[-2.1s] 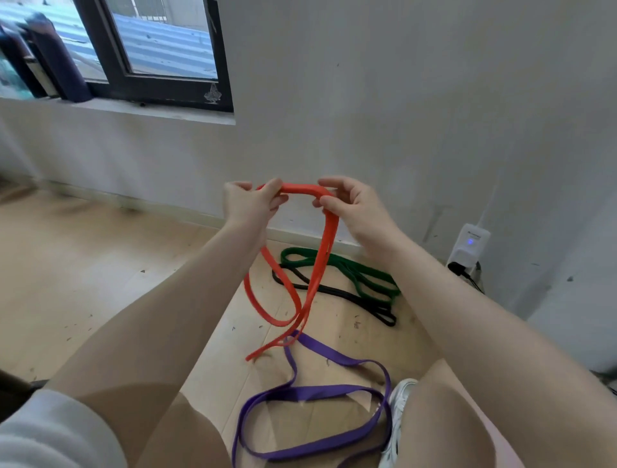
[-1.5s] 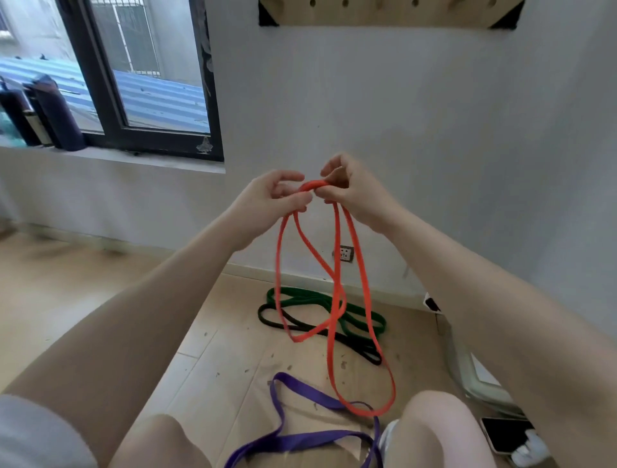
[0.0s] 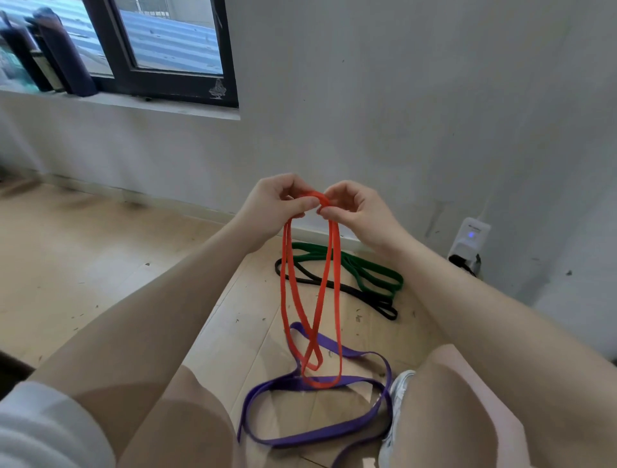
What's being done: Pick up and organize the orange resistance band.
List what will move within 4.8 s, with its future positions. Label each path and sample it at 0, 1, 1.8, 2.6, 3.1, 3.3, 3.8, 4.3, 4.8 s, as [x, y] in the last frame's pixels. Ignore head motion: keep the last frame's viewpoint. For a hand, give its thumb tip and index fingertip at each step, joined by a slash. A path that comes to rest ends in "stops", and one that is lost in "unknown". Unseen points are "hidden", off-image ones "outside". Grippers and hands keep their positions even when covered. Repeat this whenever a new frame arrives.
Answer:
orange resistance band: [323, 285] [319, 281] [324, 273] [349, 242] [334, 278] [330, 300] [322, 301] [332, 309] [335, 316]
left hand: [315, 199]/[317, 196] [326, 206]/[328, 206] [327, 208]/[321, 206] [308, 181]/[300, 180] [280, 258]/[275, 262] [276, 279]/[270, 283] [273, 287]/[269, 284] [305, 314]/[315, 302] [296, 323]/[309, 308]
right hand: [320, 208]/[319, 198] [325, 215]/[327, 211] [327, 208]/[340, 192] [343, 259]/[343, 256] [350, 287]/[346, 273] [336, 304]/[335, 299] [328, 302]/[325, 294] [334, 313]/[345, 310] [384, 326]/[376, 318]

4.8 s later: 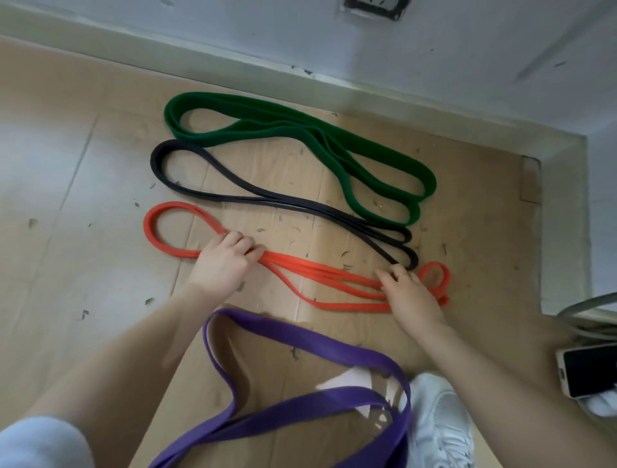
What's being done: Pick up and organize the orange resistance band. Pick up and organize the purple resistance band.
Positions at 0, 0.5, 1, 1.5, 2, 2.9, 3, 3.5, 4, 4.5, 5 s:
orange resistance band: [299, 266] [294, 268] [296, 263] [314, 315] stops
purple resistance band: [304, 405] [304, 405] [304, 405] [271, 453] hidden hidden hidden hidden hidden hidden hidden
left hand: [223, 294]/[247, 257] [246, 262]/[256, 227] [251, 264]/[260, 227] [260, 338]/[263, 282] unknown
right hand: [393, 287]/[377, 265] [353, 328]/[371, 275] [324, 302]/[325, 278] [286, 377]/[295, 384] unknown

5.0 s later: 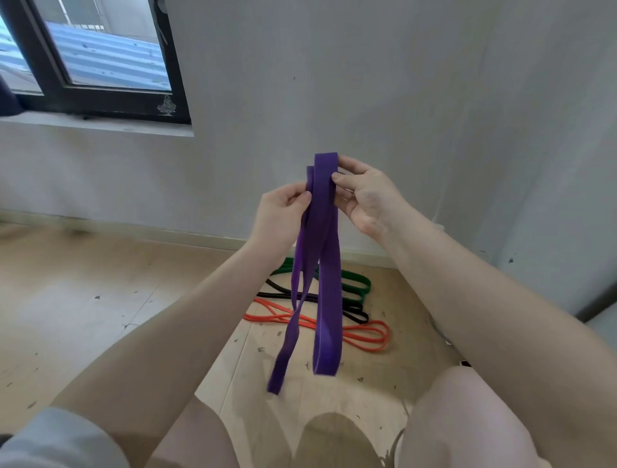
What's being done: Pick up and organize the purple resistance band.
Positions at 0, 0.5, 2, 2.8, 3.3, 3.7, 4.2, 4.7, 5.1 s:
purple resistance band: [320, 251] [334, 261] [321, 303] [308, 284] [316, 312] [322, 291] [304, 296] [276, 301] [298, 316]
left hand: [305, 192]/[323, 185] [335, 194]/[337, 184] [315, 256]/[310, 244] [293, 227]/[296, 223] [326, 255]/[324, 254] [322, 212]/[319, 218] [245, 234]/[241, 232] [291, 234]/[292, 230] [327, 252]/[319, 253]
right hand: [330, 179]/[323, 158] [346, 186]/[346, 187] [324, 243]/[323, 233] [307, 253]/[302, 241] [342, 227]/[327, 245] [329, 317]/[347, 303] [357, 290]/[354, 287] [361, 276]/[355, 263] [312, 283]/[304, 254]

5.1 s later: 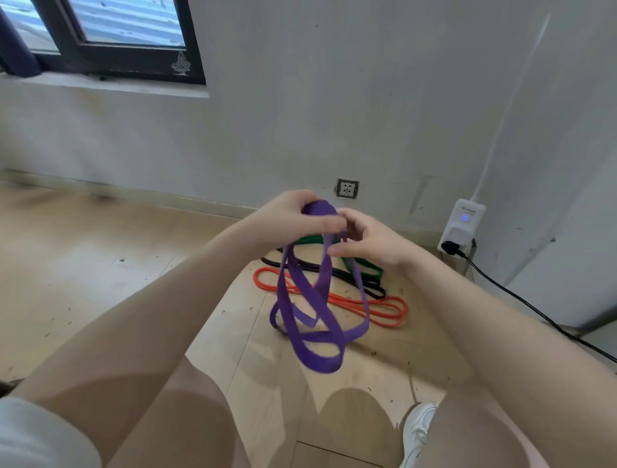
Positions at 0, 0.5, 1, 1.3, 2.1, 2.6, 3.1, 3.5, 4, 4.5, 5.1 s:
purple resistance band: [308, 288] [350, 264] [361, 264] [359, 259] [389, 283] [351, 300] [349, 284] [339, 284] [303, 225] [289, 242] [308, 247]
left hand: [343, 221]/[334, 221] [325, 210]/[325, 194] [277, 246]/[281, 239] [320, 257]/[319, 226] [341, 226]/[349, 207] [350, 249]/[360, 228] [359, 245]/[360, 223] [356, 204]/[353, 188] [297, 136]/[291, 124] [237, 183]/[229, 181] [304, 172]/[295, 158]
right hand: [326, 254]/[318, 222] [344, 295]/[345, 273] [370, 224]/[366, 210] [336, 207]/[328, 192] [373, 236]/[365, 221] [346, 227]/[356, 198] [349, 222]/[370, 207] [340, 252]/[338, 233] [374, 314]/[372, 305] [443, 283]/[437, 267] [402, 325]/[411, 300]

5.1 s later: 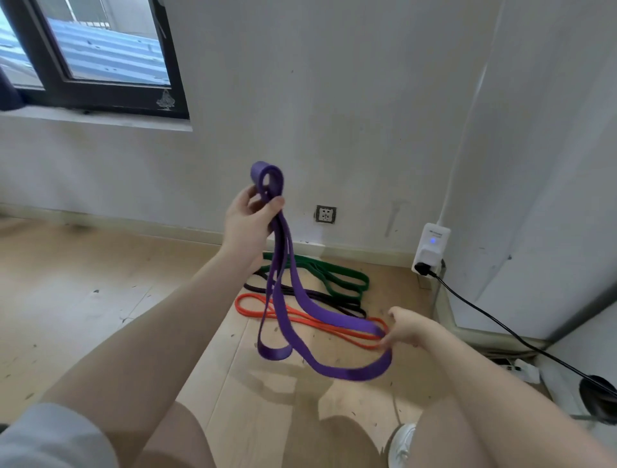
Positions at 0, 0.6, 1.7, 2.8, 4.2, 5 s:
purple resistance band: [286, 270] [334, 267] [290, 345] [284, 336] [309, 346] [306, 357]
left hand: [280, 201]/[272, 188] [356, 192]/[341, 178] [237, 327]/[242, 330] [301, 344]/[305, 344] [293, 351]/[299, 342] [286, 364]/[297, 352]
right hand: [379, 343]/[386, 318] [325, 267]/[338, 244] [327, 342]/[308, 335] [359, 370]/[357, 364] [358, 348]/[349, 341] [356, 383]/[351, 364]

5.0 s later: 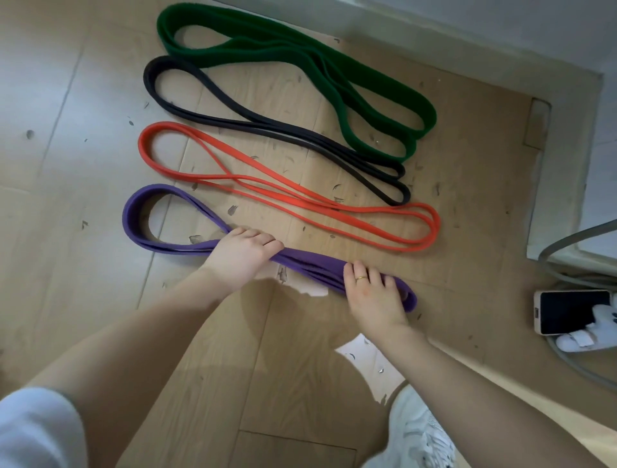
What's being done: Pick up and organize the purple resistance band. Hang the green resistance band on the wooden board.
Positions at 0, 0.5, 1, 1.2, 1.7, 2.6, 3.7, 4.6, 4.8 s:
green resistance band: [308, 61] [308, 61] [308, 61] [308, 61] [308, 61] outside hidden hidden hidden
left hand: [250, 273]/[270, 258] [264, 261]/[276, 236] outside outside [124, 66]/[129, 66] outside unknown
right hand: [364, 314]/[361, 279] [363, 286]/[360, 259] [293, 410]/[290, 315] [201, 357]/[227, 285] [198, 29]/[214, 20] outside unknown

